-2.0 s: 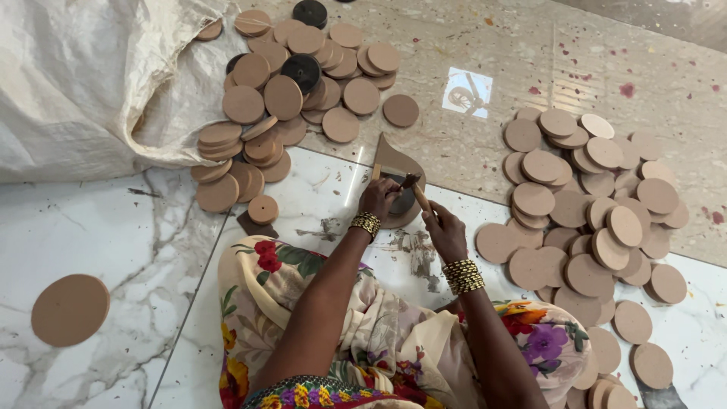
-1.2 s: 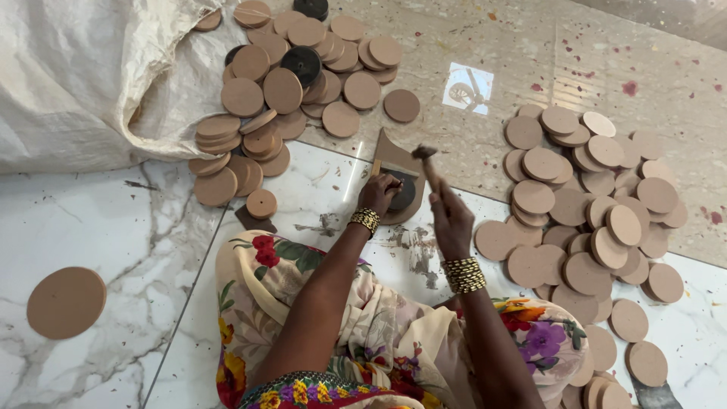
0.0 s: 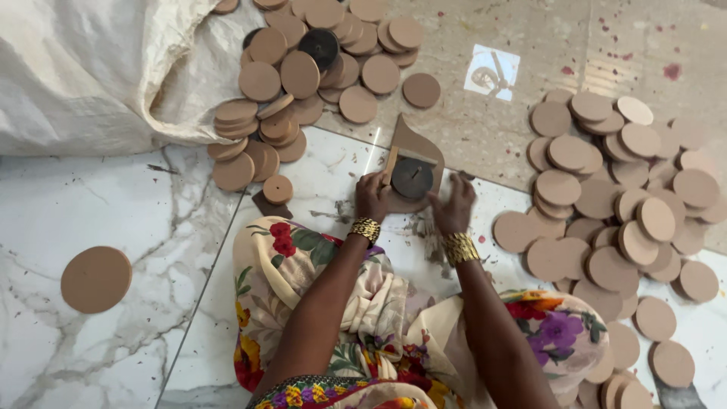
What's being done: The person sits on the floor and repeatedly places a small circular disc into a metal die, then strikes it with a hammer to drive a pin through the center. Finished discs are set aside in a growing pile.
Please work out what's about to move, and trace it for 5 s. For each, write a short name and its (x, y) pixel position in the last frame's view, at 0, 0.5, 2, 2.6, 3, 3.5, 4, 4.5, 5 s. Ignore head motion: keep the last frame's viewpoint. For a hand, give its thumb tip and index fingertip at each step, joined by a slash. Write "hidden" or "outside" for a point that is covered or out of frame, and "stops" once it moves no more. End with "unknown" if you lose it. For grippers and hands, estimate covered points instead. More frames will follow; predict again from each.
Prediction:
black round metal die: (411, 178) (411, 174) (429, 211) (434, 228) (434, 228) (431, 214) (432, 208) (427, 207) (430, 216)
flat tan disc: hidden hidden (388, 193) (428, 201) (583, 198) (581, 193) stops
flat tan disc: hidden hidden hidden hidden hidden hidden hidden (285, 119) (360, 158)
left hand: (394, 176)/(391, 158) (388, 178)/(389, 162) (370, 176)/(404, 179) (401, 187)/(422, 207) (406, 194)/(421, 205) (360, 155)/(351, 145) (315, 126)/(251, 111) (292, 104)/(241, 114) (383, 166)/(330, 125)
right hand: (423, 187)/(452, 161) (396, 186)/(414, 162) (425, 200)/(448, 185) (440, 189)/(440, 188) (574, 198)/(561, 194) (413, 228)/(434, 180) (423, 221)/(438, 181) (417, 230)/(435, 173) (415, 241)/(436, 186)

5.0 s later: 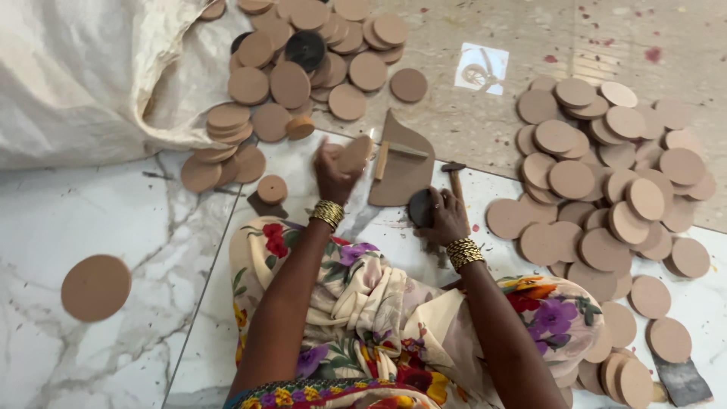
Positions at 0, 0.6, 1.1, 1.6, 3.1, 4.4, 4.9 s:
black round metal die: (425, 208) (453, 180) (422, 182) (408, 183) (409, 184) (411, 181) (416, 184)
flat tan disc: (353, 155) (404, 178) (399, 186) hidden hidden hidden hidden
flat tan disc: (320, 155) (333, 162) stops
left hand: (376, 160)/(322, 123) (400, 178)/(375, 133) (390, 174)/(380, 149) (395, 185)/(386, 159) (400, 184)/(393, 159) (392, 179)/(391, 157) (419, 178)/(420, 172)
right hand: (412, 233)/(429, 178) (432, 194)/(460, 158) (404, 202)/(425, 161) (399, 208)/(423, 161) (415, 178)/(416, 173) (404, 203)/(427, 159) (405, 205)/(430, 156)

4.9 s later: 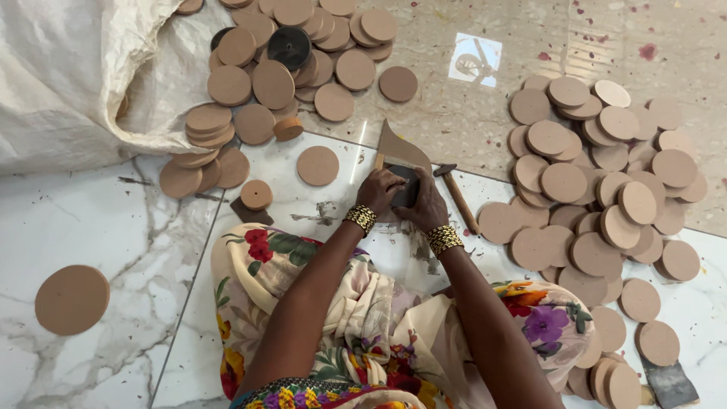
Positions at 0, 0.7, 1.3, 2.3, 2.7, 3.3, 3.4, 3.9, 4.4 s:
small wooden-handled hammer: (457, 195) (457, 195) (457, 195) (457, 195) (446, 192) (446, 183) (444, 186) (439, 177) (420, 187)
right hand: (392, 210)/(418, 159) (404, 190)/(404, 152) (402, 185)/(406, 162) (404, 176)/(404, 167) (438, 198)/(452, 179) (405, 197)/(437, 160) (420, 197)/(447, 167) (426, 188)/(435, 190) (421, 193)/(425, 193)

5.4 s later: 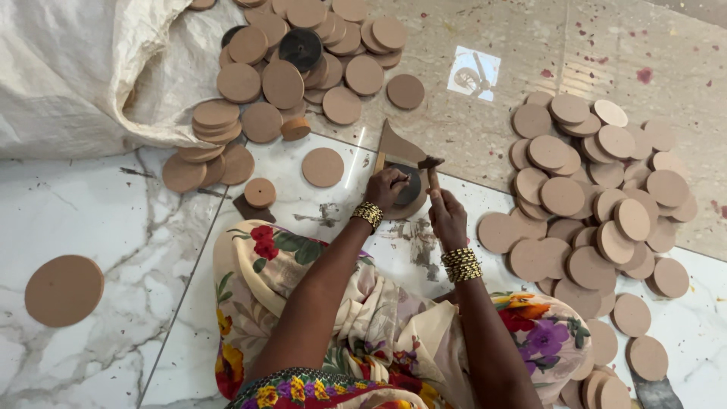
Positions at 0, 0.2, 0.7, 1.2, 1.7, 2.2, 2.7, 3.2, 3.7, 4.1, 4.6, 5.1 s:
small wooden-handled hammer: (434, 182) (423, 188) (429, 186) (438, 191) (448, 197) stops
black round metal die: (406, 186) (406, 186) (406, 186) (406, 186) (417, 172) (395, 189) (416, 200) (408, 229) (408, 229) (406, 223) (431, 207) (420, 187)
flat tan disc: hidden hidden hidden hidden (409, 177) (385, 187) (365, 185) (385, 208) (551, 205) (539, 219) stops
flat tan disc: (323, 167) (323, 167) (323, 167) (323, 167) (323, 167) (323, 167) (323, 167) (323, 167) (323, 167) (326, 167) (395, 186) (395, 185)
left hand: (413, 177)/(408, 174) (414, 177)/(408, 174) (414, 178)/(408, 174) (381, 179)/(380, 162) (376, 179)/(376, 161) (394, 185)/(395, 165) (337, 160)/(379, 157) (368, 171)/(402, 181) (361, 167)/(339, 157) (354, 174)/(306, 136) (411, 205)/(389, 151) (404, 202)/(379, 152)
right hand: (434, 193)/(426, 194) (425, 196)/(425, 196) (430, 191)/(428, 190) (409, 190)/(442, 165) (409, 176)/(431, 162) (397, 205)/(409, 191) (408, 201)/(426, 188) (402, 198)/(403, 195) (497, 189)/(492, 187) (399, 244)/(409, 194) (407, 221)/(439, 182) (398, 201)/(431, 166)

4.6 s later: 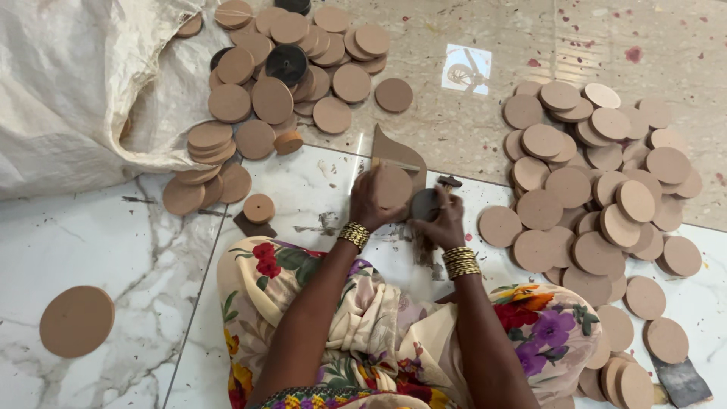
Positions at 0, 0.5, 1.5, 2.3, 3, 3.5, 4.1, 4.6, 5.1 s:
black round metal die: (428, 206) (414, 187) (395, 200) (393, 196) (394, 194) (395, 192) (394, 191) (396, 191) (394, 200)
left hand: (409, 206)/(381, 154) (402, 203)/(372, 155) (387, 203)/(388, 177) (382, 191)/(373, 163) (388, 195)/(380, 165) (381, 188)/(374, 161) (379, 184)/(374, 163) (400, 191)/(403, 176) (381, 188)/(379, 174)
right hand: (407, 222)/(435, 180) (396, 202)/(425, 164) (393, 223)/(405, 181) (393, 219)/(406, 178) (398, 184)/(399, 179) (395, 218)/(402, 179) (397, 217)/(411, 161) (396, 217)/(409, 161) (395, 226)/(408, 170)

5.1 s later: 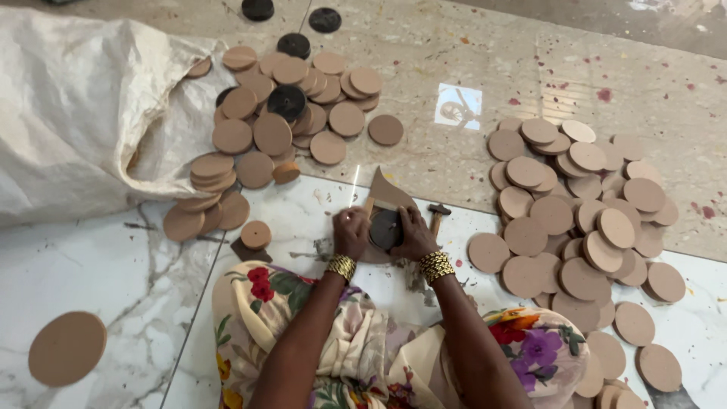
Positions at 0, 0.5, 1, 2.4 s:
right hand: (387, 254)/(399, 200) (378, 251)/(389, 201) (393, 231)/(404, 202) (378, 250)/(392, 204)

